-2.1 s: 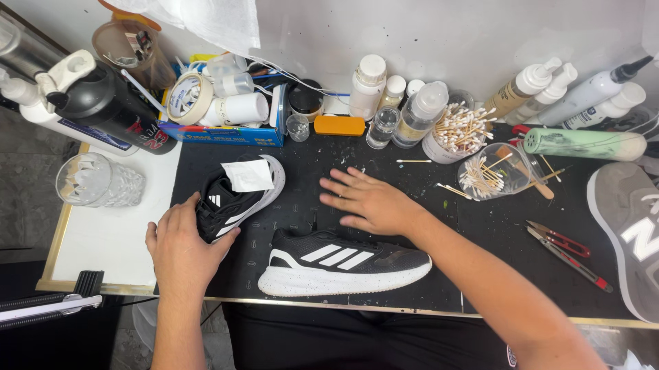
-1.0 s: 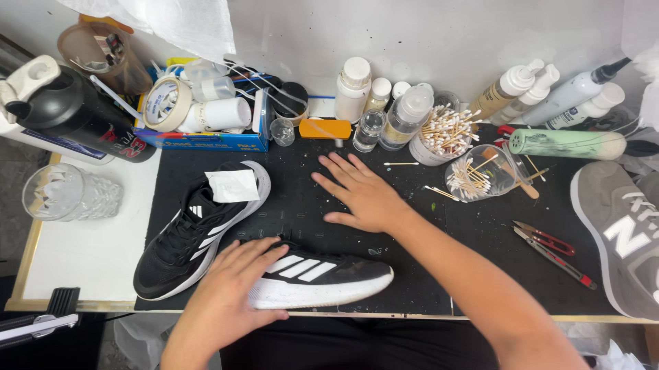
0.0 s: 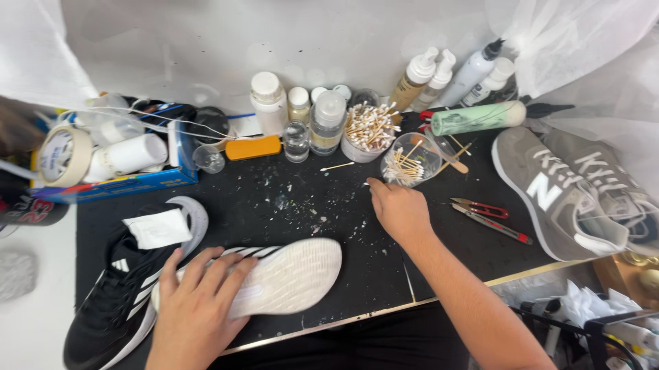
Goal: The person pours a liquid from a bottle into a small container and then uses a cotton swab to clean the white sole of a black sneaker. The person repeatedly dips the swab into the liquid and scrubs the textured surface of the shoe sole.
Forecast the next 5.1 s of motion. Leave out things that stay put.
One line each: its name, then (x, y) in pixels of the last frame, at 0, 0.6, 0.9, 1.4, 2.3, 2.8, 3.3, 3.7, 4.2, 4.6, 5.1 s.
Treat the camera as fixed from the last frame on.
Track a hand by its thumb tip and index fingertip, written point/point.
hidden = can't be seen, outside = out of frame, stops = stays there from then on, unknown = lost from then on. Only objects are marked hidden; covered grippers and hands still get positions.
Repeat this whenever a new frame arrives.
black sneaker with white stripes and white sole: (252, 281) (258, 253) (266, 245) (267, 246) (255, 256) stops
wooden cotton swab: hidden hidden hidden (371, 191) (307, 133) (327, 151) (346, 244) (342, 242) (341, 235) (338, 240) (339, 233)
left hand: (243, 318)/(256, 253) (266, 285)/(245, 232) (269, 275)/(242, 231) (272, 279)/(246, 231) (308, 283)/(278, 206) (308, 283)/(278, 205) (308, 279)/(280, 200) (314, 280)/(282, 199) (314, 274)/(279, 205) (311, 270)/(279, 201) (312, 274)/(285, 194)
right hand: (374, 194)/(371, 182) (359, 205)/(363, 202) (370, 208)/(366, 199) (366, 196)/(364, 184) (300, 135)/(310, 139) (340, 159)/(343, 161) (355, 251)/(353, 245) (343, 247)/(340, 240) stops

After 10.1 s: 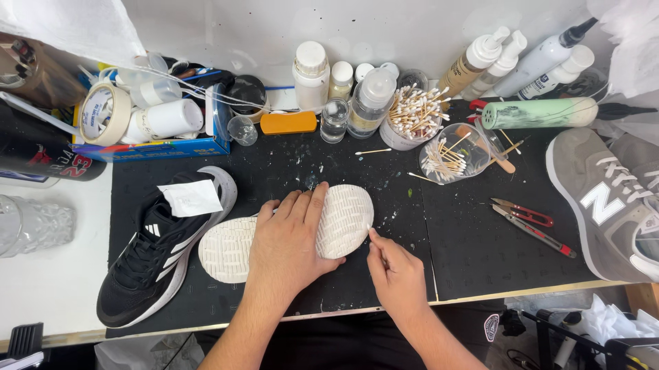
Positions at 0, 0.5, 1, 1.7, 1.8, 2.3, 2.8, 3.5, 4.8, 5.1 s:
wooden cotton swab: (372, 233) (374, 228) (369, 244) (371, 230) (370, 230) (364, 140) (350, 108) (374, 225) stops
right hand: (373, 244)/(371, 228) (376, 243)/(372, 227) (372, 256)/(369, 237) (370, 238)/(368, 226) (370, 239)/(367, 227) (372, 149)/(373, 141) (350, 114)/(362, 116) (376, 233)/(371, 219) (369, 235)/(365, 227) (369, 233)/(363, 224)

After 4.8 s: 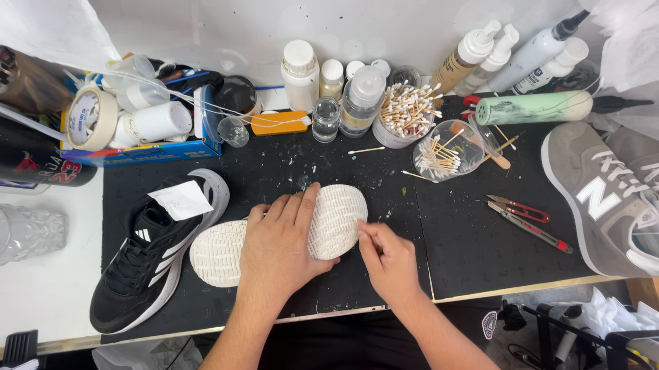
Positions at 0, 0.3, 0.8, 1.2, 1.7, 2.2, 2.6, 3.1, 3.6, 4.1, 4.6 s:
wooden cotton swab: (364, 227) (362, 225) (364, 228) (364, 225) (362, 232) (362, 225) (363, 231) (358, 224) (364, 233) (413, 222) (389, 177)
left hand: (334, 265)/(312, 183) (334, 265)/(312, 182) (335, 266)/(313, 183) (335, 265)/(313, 182) (335, 265)/(313, 181) (335, 267)/(313, 182) (335, 265)/(312, 183) (334, 266)/(313, 184) (335, 265)/(311, 183) (328, 267)/(295, 183) (324, 274)/(319, 192)
right hand: (362, 235)/(357, 227) (362, 233)/(356, 224) (361, 231)/(357, 224) (362, 233)/(358, 225) (359, 237)/(356, 230) (360, 232)/(355, 227) (361, 236)/(356, 230) (357, 233)/(354, 227) (364, 238)/(362, 231) (405, 222)/(406, 214) (393, 186)/(397, 176)

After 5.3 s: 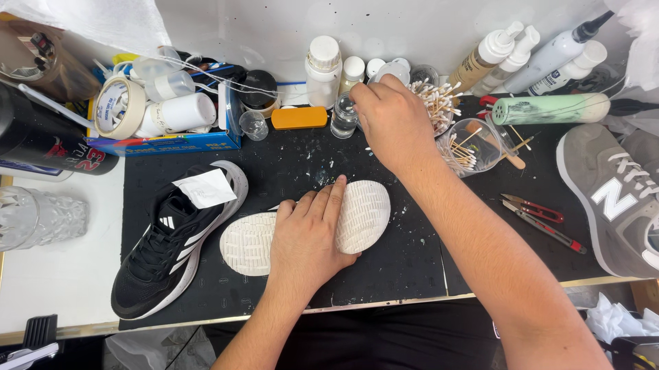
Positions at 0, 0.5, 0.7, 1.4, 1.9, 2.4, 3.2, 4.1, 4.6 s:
wooden cotton swab: (355, 102) (384, 130) (391, 197) (381, 229) (379, 230) (379, 224) (380, 228) (377, 220) (377, 226)
right hand: (356, 107)/(359, 101) (388, 139)/(389, 125) (398, 205)/(393, 195) (379, 236)/(378, 228) (379, 238)/(378, 230) (378, 234)/(375, 229) stops

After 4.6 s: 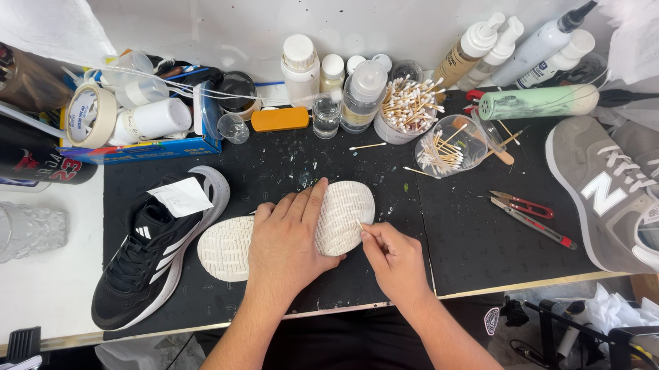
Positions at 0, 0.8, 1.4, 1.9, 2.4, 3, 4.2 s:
wooden cotton swab: (362, 227) (377, 234) hidden hidden hidden hidden hidden
right hand: (364, 233)/(359, 229) (362, 228)/(356, 213) (364, 232)/(357, 220) stops

